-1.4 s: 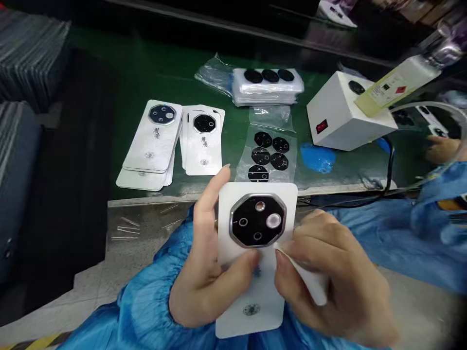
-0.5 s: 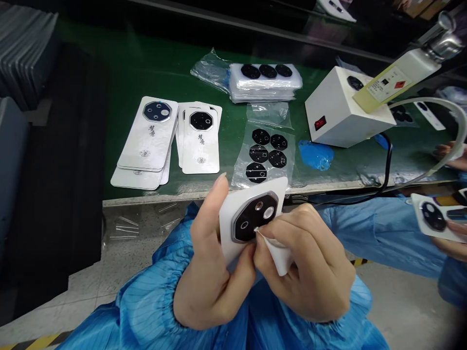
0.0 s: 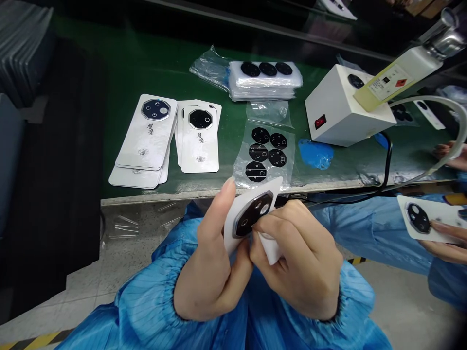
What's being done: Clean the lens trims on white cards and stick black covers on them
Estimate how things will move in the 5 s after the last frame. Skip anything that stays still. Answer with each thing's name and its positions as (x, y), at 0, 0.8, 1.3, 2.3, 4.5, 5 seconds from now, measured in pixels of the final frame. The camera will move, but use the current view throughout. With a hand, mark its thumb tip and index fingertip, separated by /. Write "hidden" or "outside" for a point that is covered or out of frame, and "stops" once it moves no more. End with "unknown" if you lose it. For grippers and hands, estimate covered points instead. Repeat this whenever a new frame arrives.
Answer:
white card with lens trim: (247, 244) (248, 258) (249, 245) (246, 229) hidden (232, 252)
white wiping cloth: (269, 247) (314, 276) (275, 259) (271, 239) (279, 256) hidden
right hand: (260, 227)/(254, 233) (281, 246)/(288, 251) (262, 237)/(259, 237) (266, 223)/(261, 232) (262, 233)/(262, 240) (266, 183)/(264, 186)

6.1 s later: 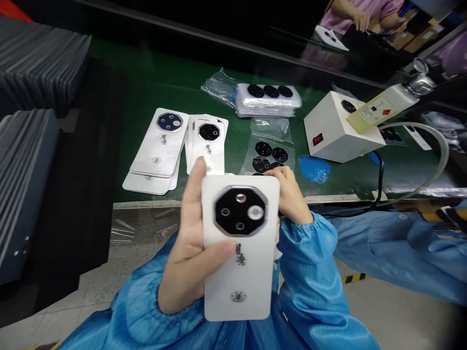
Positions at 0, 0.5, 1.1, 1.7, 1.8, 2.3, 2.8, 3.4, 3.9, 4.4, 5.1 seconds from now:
white card with lens trim: (239, 247) (247, 257) (250, 260) (254, 262) (253, 262) (249, 262) (250, 260) (254, 256) stops
left hand: (236, 238)/(196, 163) (246, 252)/(202, 172) (250, 250)/(208, 171) (254, 252)/(215, 169) (252, 252)/(213, 168) (250, 250)/(208, 170) (250, 249)/(211, 173) (256, 242)/(227, 172) (245, 223)/(237, 174) (247, 219)/(242, 172) (248, 220)/(245, 174)
right hand: (259, 188)/(262, 176) (253, 187)/(252, 179) (261, 186)/(261, 176) (262, 185)/(262, 177) (262, 185)/(262, 178) (263, 185)/(262, 174) (267, 188)/(265, 176) (265, 241)/(284, 203) (261, 238)/(273, 204) (265, 235)/(277, 206) (268, 232)/(279, 206)

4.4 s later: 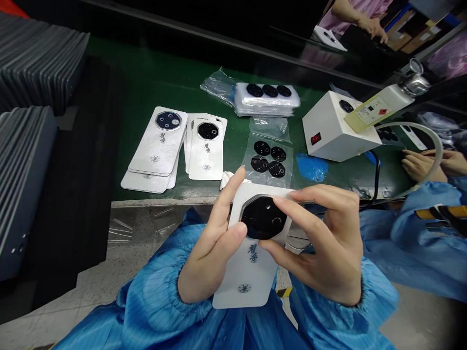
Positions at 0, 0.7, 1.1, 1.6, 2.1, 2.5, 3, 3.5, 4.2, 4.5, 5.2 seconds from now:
white card with lens trim: (252, 247) (253, 249) (254, 249) (254, 251) (253, 254) (253, 259) (255, 263) (256, 263) (255, 262) (256, 260) (257, 258)
black lens cover: (263, 217) (264, 218) (265, 218) (264, 219) (265, 221) (263, 226) (263, 229) (263, 228) (265, 224) (264, 223) (270, 227)
left hand: (245, 216)/(240, 170) (247, 217)/(244, 172) (245, 218)/(240, 175) (245, 218)/(238, 175) (246, 219)/(240, 176) (246, 219)/(238, 183) (249, 227)/(240, 184) (250, 230)/(243, 185) (250, 227)/(240, 177) (252, 229)/(240, 176) (256, 235)/(238, 176)
right hand: (264, 232)/(275, 203) (266, 229)/(277, 203) (265, 231)/(275, 202) (265, 233)/(273, 199) (268, 235)/(275, 203) (265, 239)/(274, 209) (268, 240)/(272, 208) (269, 242)/(272, 211) (268, 243)/(267, 206) (269, 243)/(269, 205) (298, 230)/(299, 200)

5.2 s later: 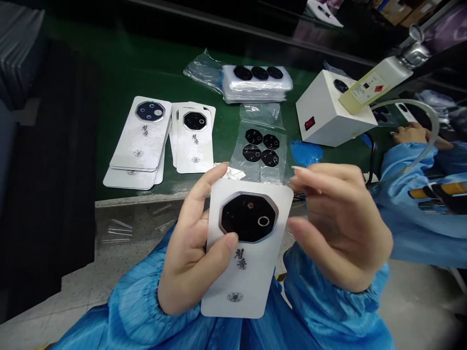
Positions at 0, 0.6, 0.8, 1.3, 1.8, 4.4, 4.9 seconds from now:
white card with lens trim: (242, 249) hidden hidden hidden hidden (198, 127) (198, 127)
black lens cover: (248, 217) (250, 220) (245, 209) (254, 200) (254, 210) (193, 118) (193, 118)
left hand: (242, 225)/(221, 164) (252, 235)/(215, 168) (246, 222)/(220, 162) (249, 218)/(245, 192) (250, 231)/(250, 251) unknown
right hand: (286, 217)/(284, 186) (277, 211)/(286, 224) (274, 207)/(279, 213) (270, 211)/(267, 219) (257, 234)/(267, 242) unknown

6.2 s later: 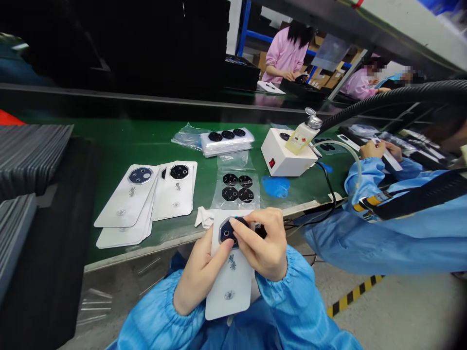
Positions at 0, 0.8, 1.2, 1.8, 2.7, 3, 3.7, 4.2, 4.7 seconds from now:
white card with lens trim: (231, 264) (230, 265) (232, 272) (228, 267) (231, 276) (232, 274) (231, 277) (232, 275) (232, 269)
blue protective film: (234, 232) (236, 240) (237, 242) (237, 246) (238, 244) (236, 243) (238, 247) (237, 245) (234, 242)
left hand: (229, 237)/(232, 222) (236, 248)/(240, 237) (239, 250)/(241, 235) (234, 256)/(238, 249) (238, 252)/(240, 238) (236, 251)/(238, 230) (238, 256)/(241, 241) (240, 253)/(241, 244) (235, 241)/(230, 217)
right hand: (243, 229)/(233, 223) (247, 224)/(248, 230) (247, 231)/(248, 236) (249, 230)/(249, 235) (253, 236)/(252, 238) (250, 240)/(243, 237) (251, 235)/(251, 236) (247, 234)/(250, 238) (241, 250)/(243, 254)

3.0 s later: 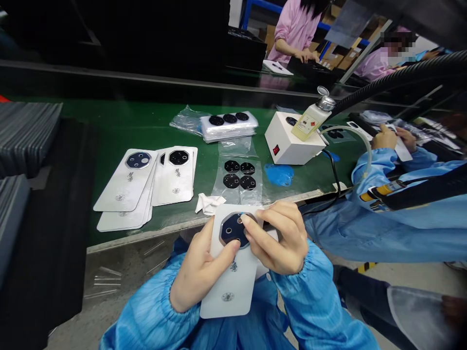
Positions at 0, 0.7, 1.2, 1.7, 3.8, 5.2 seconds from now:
white card with lens trim: (233, 260) (232, 263) (232, 260) (232, 255) (347, 255) (252, 278)
blue protective film: (237, 229) (239, 233) (238, 232) (235, 228) (286, 176) (285, 178)
left hand: (237, 237)/(239, 216) (239, 242)/(242, 227) (241, 240)/(243, 231) (237, 228)/(231, 203) (375, 231)/(371, 224) (257, 259)/(246, 211)
right hand: (252, 227)/(244, 224) (253, 221)/(254, 223) (249, 221)/(252, 225) (242, 236)/(244, 241) (285, 172)/(289, 167) (286, 178)/(287, 180)

